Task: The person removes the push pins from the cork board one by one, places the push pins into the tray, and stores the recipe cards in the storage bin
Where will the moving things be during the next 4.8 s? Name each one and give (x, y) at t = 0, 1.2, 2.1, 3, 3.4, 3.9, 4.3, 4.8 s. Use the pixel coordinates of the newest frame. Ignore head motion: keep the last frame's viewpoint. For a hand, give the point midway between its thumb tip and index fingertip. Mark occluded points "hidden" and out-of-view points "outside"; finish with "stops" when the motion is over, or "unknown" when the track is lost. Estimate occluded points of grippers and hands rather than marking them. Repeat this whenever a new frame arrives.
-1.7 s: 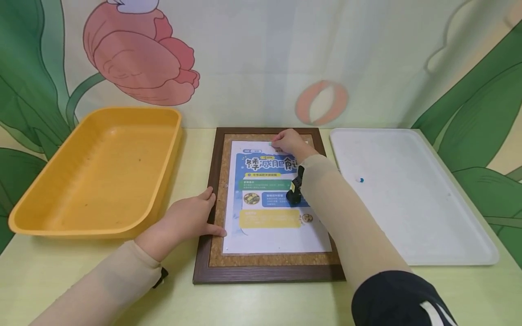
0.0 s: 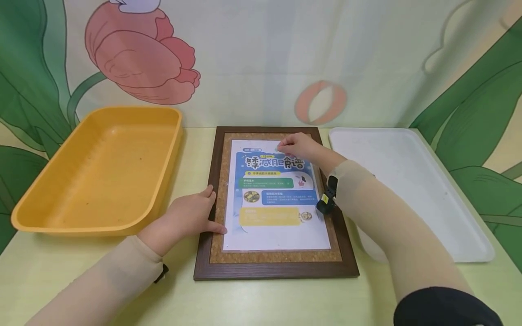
light green push pin: (277, 149) (291, 159) (299, 168) (312, 174) (320, 176) (332, 179) (342, 180) (352, 178)
right hand: (277, 151) (289, 161) (297, 170) (309, 174) (318, 176) (329, 179) (336, 179) (346, 177)

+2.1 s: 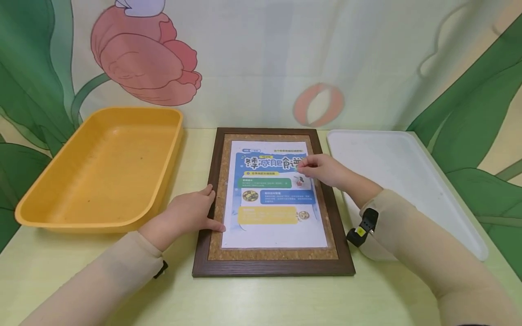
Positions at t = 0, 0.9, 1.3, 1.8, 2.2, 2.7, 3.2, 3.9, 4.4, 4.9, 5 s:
light green push pin: (297, 168) (309, 174) (318, 176) (329, 179) (339, 180) (349, 178) (362, 177) (362, 184) stops
right hand: (295, 170) (307, 175) (315, 176) (326, 179) (334, 180) (343, 178) (355, 177) (355, 183) (354, 183) unknown

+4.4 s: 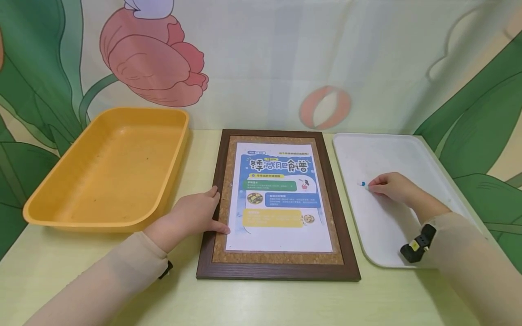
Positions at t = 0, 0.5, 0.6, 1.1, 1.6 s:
left hand: (227, 208) (227, 209) (228, 210) (236, 192) (226, 187)

